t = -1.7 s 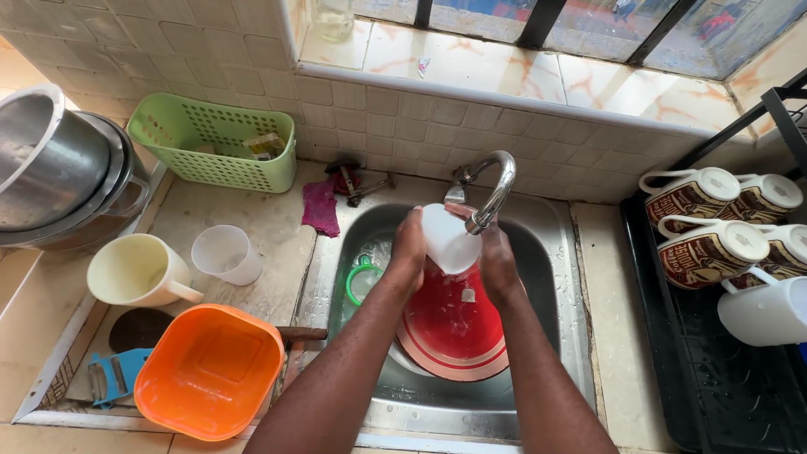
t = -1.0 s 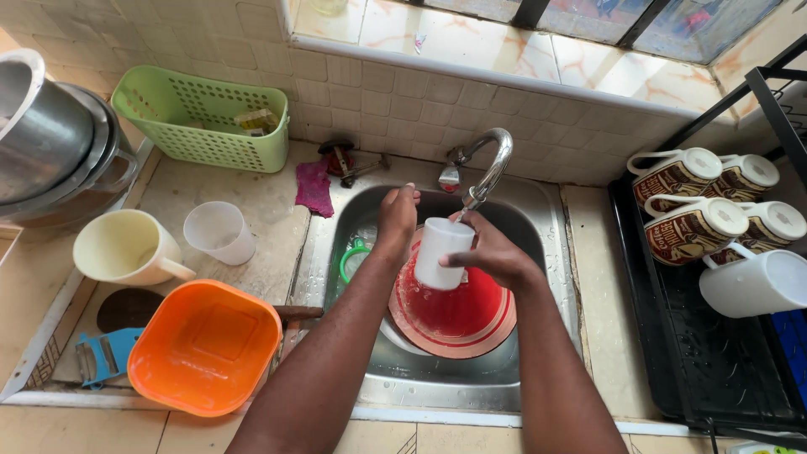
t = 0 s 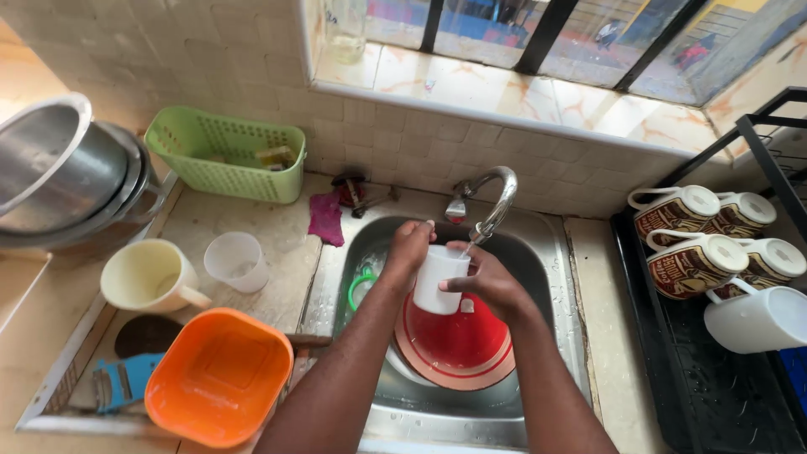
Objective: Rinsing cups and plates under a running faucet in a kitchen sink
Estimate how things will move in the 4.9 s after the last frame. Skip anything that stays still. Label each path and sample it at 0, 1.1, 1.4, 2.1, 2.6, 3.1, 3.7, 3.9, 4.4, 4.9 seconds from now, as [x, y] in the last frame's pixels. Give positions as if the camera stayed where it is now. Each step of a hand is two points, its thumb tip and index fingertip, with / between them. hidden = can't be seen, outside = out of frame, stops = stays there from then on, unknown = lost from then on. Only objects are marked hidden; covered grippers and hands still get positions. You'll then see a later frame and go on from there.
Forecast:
white plastic mug: [441, 279] [437, 269] [439, 251] [467, 271] [732, 346] [698, 316] [706, 322] stops
left hand: [431, 225]/[436, 233] [460, 234]/[452, 238] [437, 224]/[460, 239] [462, 255]/[472, 258] [455, 256]/[455, 257] [451, 252]/[453, 257] [468, 259]/[466, 258] [463, 258]/[463, 259] [469, 248]/[476, 255] [470, 248]/[475, 255]
right hand: [440, 296]/[445, 248] [451, 263]/[470, 229] [455, 274]/[475, 217] [502, 257]/[510, 259] [729, 367]/[791, 342] [710, 353]/[731, 314] [479, 349]/[481, 324] [354, 363]/[333, 347] [164, 329]/[135, 323] [172, 312]/[149, 311]

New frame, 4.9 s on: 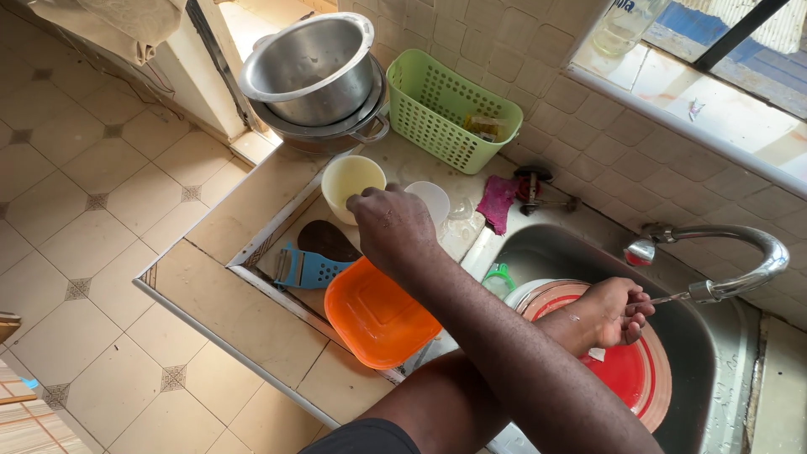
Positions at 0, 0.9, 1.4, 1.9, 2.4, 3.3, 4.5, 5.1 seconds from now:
cream plastic mug: [352, 187] [625, 327] [588, 301] [602, 288] [613, 286] [598, 293] [647, 301] [655, 307]
left hand: [637, 289]/[642, 299] [606, 244]/[614, 249] [596, 229]/[594, 230] [595, 228]/[594, 225] [595, 228]/[592, 228] [651, 252]/[646, 264] [687, 268]/[686, 288] [687, 264]/[695, 292]
right hand: [374, 226]/[357, 217] [656, 323]/[648, 314] [602, 325]/[609, 314] [603, 320]/[613, 318] [610, 317]/[620, 312] [617, 309]/[625, 307] [736, 299]/[692, 296] [744, 290]/[688, 296]

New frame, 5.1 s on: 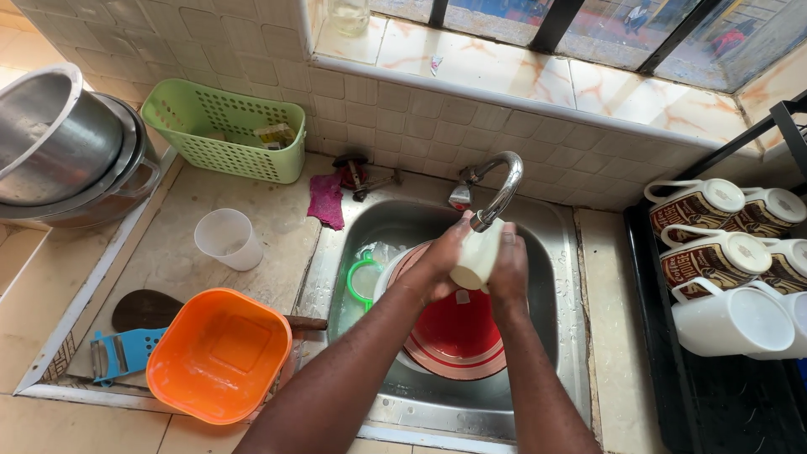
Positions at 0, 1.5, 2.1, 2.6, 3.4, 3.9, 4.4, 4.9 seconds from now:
cream plastic mug: [477, 255] [478, 247] [470, 251] [465, 258] [461, 256] [453, 287] [455, 246] [482, 262]
left hand: [472, 213]/[492, 233] [453, 213]/[482, 228] [459, 216]/[476, 224] [462, 226]/[469, 232] [410, 202]/[408, 201] [480, 237]/[465, 236] [450, 207]/[458, 223] [462, 214]/[459, 222]
right hand: [514, 220]/[490, 237] [500, 227]/[502, 227] [487, 224]/[488, 231] [489, 233]/[483, 228] [453, 273]/[480, 232] [446, 278]/[473, 237] [504, 227]/[498, 237] [498, 230]/[504, 242]

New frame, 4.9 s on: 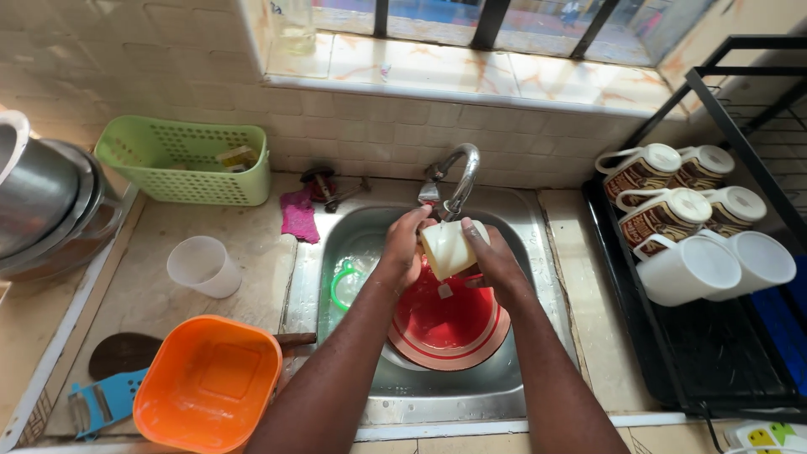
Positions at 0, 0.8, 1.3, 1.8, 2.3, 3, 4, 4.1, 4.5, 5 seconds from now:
cream plastic mug: [453, 248] [721, 362] [768, 335] [743, 338] [739, 331] [719, 326] stops
translucent plastic cup: [203, 266] [203, 266] [203, 266] [203, 266] [203, 266] [203, 266] [346, 250] [431, 280] [435, 263] [421, 279]
left hand: [429, 208]/[428, 217] [431, 231]/[434, 239] [435, 238]/[439, 246] [440, 242]/[447, 250] [442, 245]/[452, 254] [447, 244]/[451, 248] [427, 215]/[432, 234] [435, 217]/[441, 236] [388, 211]/[402, 218] [381, 209]/[381, 212]
right hand: [462, 216]/[472, 229] [693, 363]/[806, 373] [743, 344]/outside [730, 346]/outside [721, 344]/outside [604, 325]/[637, 303] [310, 267]/[328, 216] [409, 268]/[407, 241] [416, 272]/[433, 229] [414, 262]/[433, 238]

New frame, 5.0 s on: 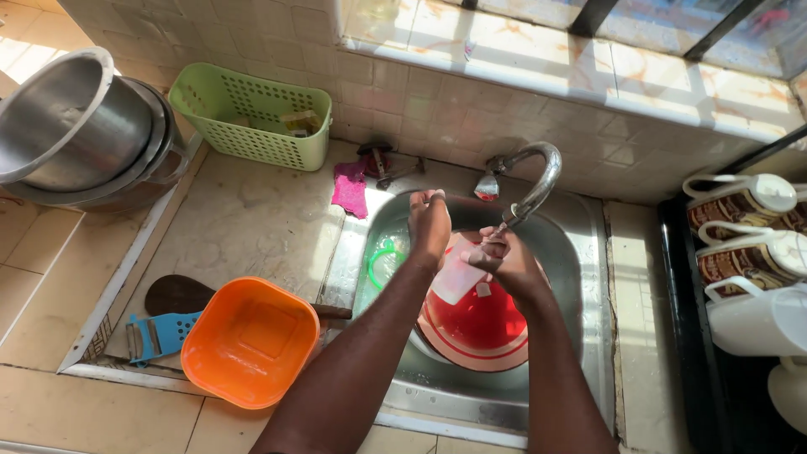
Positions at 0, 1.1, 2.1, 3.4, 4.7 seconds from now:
translucent plastic cup: [462, 270] [481, 255] [507, 228] [516, 236] [509, 241]
left hand: [438, 195]/[435, 197] [510, 222]/[504, 236] [509, 202]/[503, 209] [506, 226]/[507, 221] [521, 247]/[522, 214]
right hand: [463, 255]/[486, 233] [506, 226]/[505, 234] [516, 221]/[528, 202] [546, 214]/[532, 218] [538, 215]/[514, 224]

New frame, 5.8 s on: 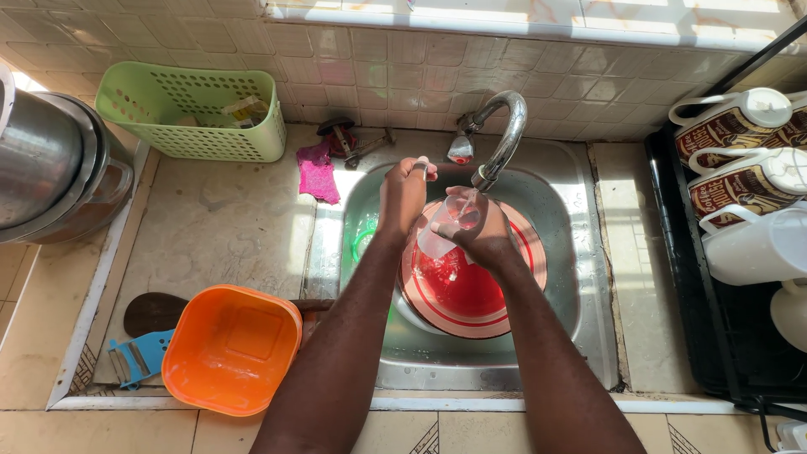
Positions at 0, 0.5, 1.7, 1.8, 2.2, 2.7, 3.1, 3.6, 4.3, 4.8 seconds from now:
translucent plastic cup: [448, 226] [443, 230] [441, 222] [445, 217] [452, 210] [455, 213] [455, 209] [456, 214] [459, 207] [450, 206]

